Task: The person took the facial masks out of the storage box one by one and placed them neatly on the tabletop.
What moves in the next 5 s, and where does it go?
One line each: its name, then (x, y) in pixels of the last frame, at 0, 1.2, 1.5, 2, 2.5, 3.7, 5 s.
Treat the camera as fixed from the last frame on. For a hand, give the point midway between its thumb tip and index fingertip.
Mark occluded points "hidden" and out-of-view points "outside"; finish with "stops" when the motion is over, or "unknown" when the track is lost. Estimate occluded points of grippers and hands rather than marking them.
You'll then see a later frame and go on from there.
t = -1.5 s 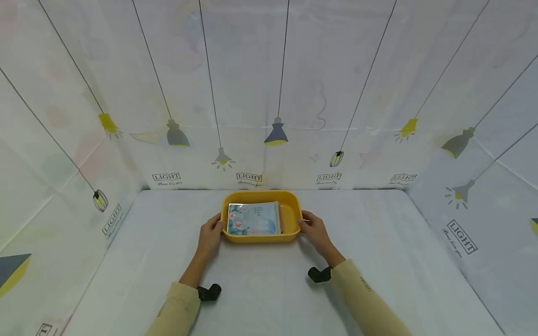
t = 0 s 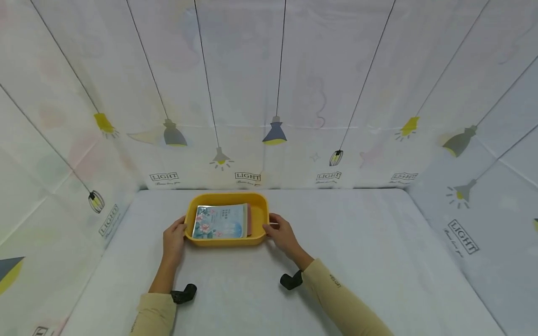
blue floral facial mask packet: (219, 222) (219, 222) (219, 222) (219, 222) (217, 220) (217, 217) (256, 198)
right hand: (272, 218) (274, 204) (263, 201) (248, 212) (245, 216) (245, 210) (283, 193)

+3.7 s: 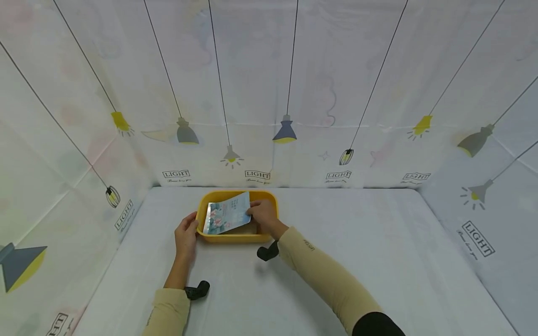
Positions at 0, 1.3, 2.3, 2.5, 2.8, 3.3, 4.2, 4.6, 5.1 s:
blue floral facial mask packet: (228, 214) (266, 196) (301, 195) (303, 197) (302, 205) (302, 206) stops
right hand: (254, 208) (292, 191) (328, 194) (330, 196) (328, 201) (329, 207) (324, 195) (309, 190) (282, 193)

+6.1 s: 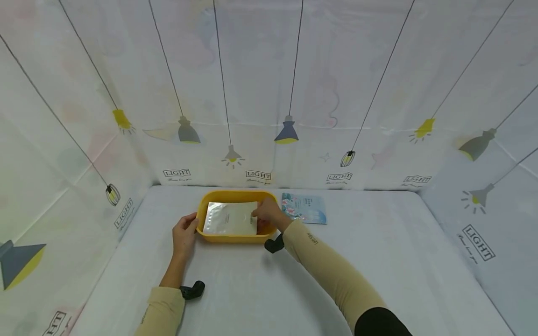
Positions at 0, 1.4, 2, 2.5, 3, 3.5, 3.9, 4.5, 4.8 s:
cream facial mask packet: (230, 218) (230, 215) (231, 214) (234, 213) (248, 207) (266, 200) (284, 197) (307, 194) (320, 196)
right hand: (262, 214) (259, 208) (261, 205) (266, 203) (277, 198) (295, 192) (313, 189) (336, 188) (348, 191)

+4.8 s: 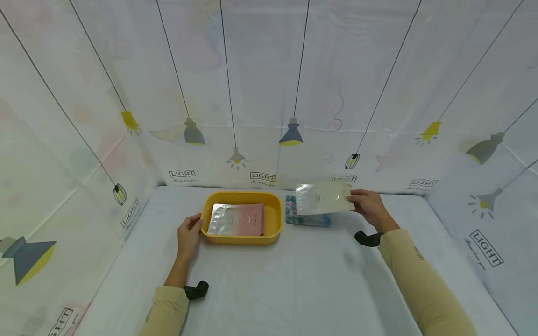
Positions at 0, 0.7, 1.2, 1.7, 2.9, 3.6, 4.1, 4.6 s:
cream facial mask packet: (324, 198) (343, 204) (349, 205) (353, 208) (354, 216) stops
right hand: (353, 193) (374, 201) (379, 204) (380, 208) (383, 207) (354, 194) (333, 193) (315, 191)

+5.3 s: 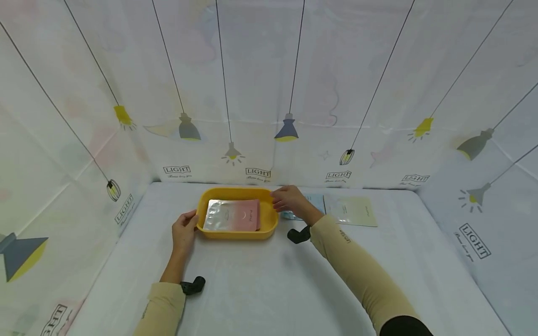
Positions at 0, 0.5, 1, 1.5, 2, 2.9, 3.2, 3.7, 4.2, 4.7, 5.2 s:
pink and silver facial mask packet: (231, 216) (231, 216) (231, 216) (231, 215) (230, 216) (230, 213) (232, 211) (237, 204) (245, 202) (261, 198) (280, 204)
right hand: (279, 193) (266, 199) (259, 213) (259, 216) (259, 213) (258, 208) (259, 205) (264, 198) (273, 196) (291, 193) (311, 200)

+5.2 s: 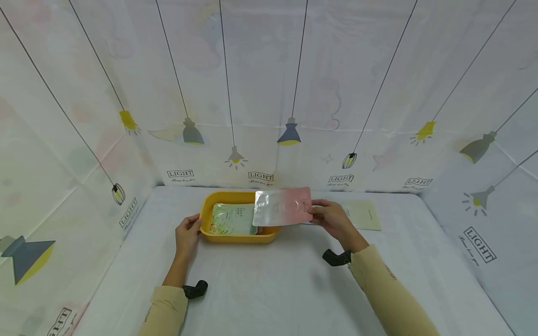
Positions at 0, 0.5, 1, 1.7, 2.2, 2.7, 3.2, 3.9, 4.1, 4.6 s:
pink and silver facial mask packet: (282, 207) (302, 216) (314, 229) (310, 239) stops
right hand: (314, 203) (335, 215) (345, 227) (340, 237) (341, 240) (341, 241) (337, 233) (317, 218) (310, 213) (285, 203)

